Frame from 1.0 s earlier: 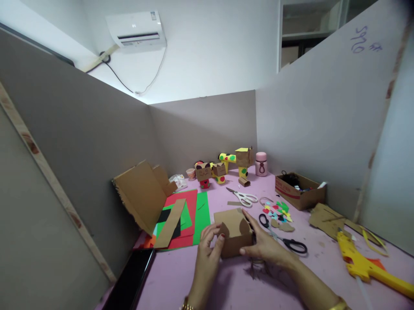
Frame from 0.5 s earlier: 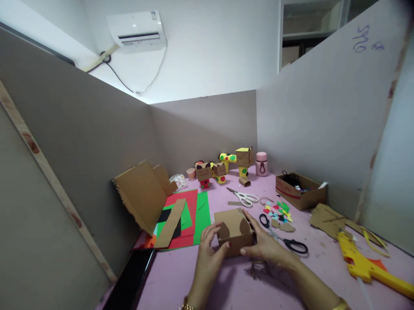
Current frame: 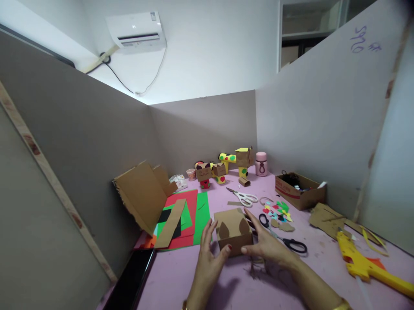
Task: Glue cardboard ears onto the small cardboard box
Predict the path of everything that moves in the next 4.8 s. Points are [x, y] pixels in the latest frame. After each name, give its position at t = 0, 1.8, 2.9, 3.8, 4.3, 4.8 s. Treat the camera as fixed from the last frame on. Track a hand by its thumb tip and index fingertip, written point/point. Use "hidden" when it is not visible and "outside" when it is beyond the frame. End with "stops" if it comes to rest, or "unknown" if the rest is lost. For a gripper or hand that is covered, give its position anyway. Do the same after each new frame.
left hand: [227, 244]/[216, 223] [222, 254]/[208, 224] [224, 239]/[222, 225] [223, 242]/[222, 223] [223, 243]/[223, 224] [221, 244]/[225, 225]
right hand: [243, 252]/[244, 205] [239, 252]/[243, 210] [236, 257]/[236, 212] [216, 228]/[218, 227] stops

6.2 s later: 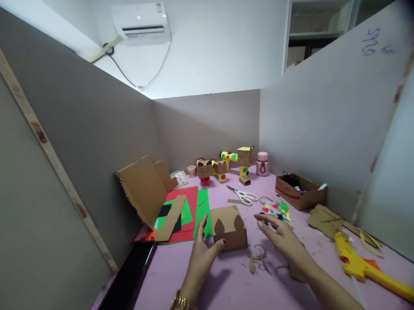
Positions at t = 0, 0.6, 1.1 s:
left hand: [222, 238]/[206, 217] [229, 230]/[216, 203] [229, 229]/[215, 201]
right hand: [258, 220]/[253, 217] [233, 220]/[235, 222] [232, 222]/[237, 226]

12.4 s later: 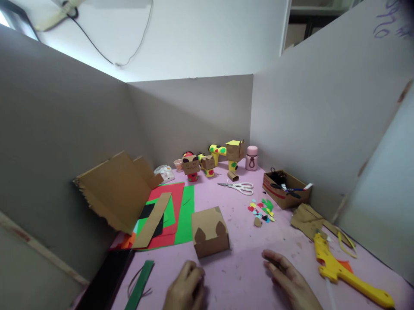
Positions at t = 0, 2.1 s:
small cardboard box with ears: [210, 232] [215, 239]
right hand: [265, 259]/[262, 254] [235, 223]/[225, 212]

